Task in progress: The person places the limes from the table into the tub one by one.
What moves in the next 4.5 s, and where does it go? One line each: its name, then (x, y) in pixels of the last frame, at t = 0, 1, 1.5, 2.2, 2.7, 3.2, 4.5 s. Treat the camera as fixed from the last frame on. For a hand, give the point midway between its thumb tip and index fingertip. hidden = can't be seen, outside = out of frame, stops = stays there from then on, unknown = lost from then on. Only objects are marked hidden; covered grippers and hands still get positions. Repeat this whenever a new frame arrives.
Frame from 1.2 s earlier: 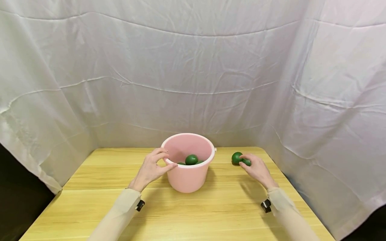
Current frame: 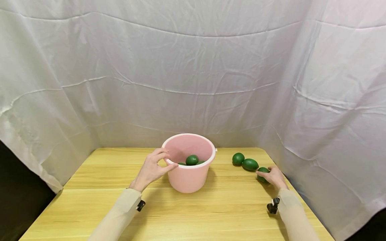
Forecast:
green lime: (264, 174) (264, 172) (265, 169) (261, 162) (252, 155) (241, 149) (213, 138)
right hand: (264, 170) (262, 170) (262, 167) (258, 159) (249, 152) (238, 147) (209, 138)

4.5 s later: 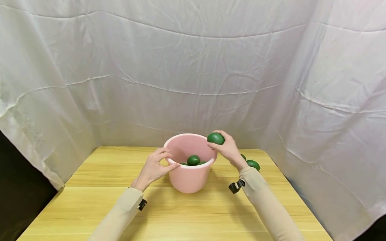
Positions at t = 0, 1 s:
green lime: (216, 139) (199, 136)
right hand: (211, 139) (196, 138)

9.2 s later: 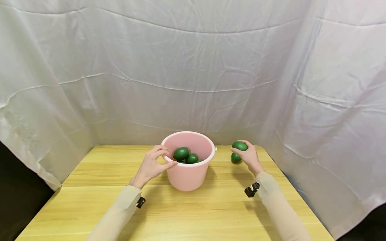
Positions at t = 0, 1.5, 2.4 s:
green lime: (239, 147) (215, 137) (201, 139)
right hand: (235, 144) (210, 137) (197, 139)

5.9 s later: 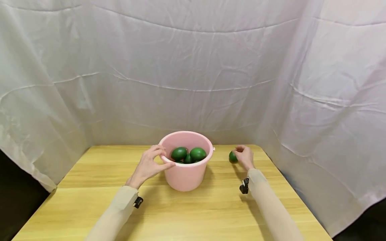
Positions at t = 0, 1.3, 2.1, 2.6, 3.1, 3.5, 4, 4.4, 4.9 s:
green lime: (233, 157) (232, 157) (232, 152) (229, 145) (223, 138) (220, 136) (210, 136) (198, 140) (194, 140)
right hand: (235, 149) (231, 156) (230, 149) (228, 143) (221, 136) (218, 135) (206, 134) (194, 139) (190, 140)

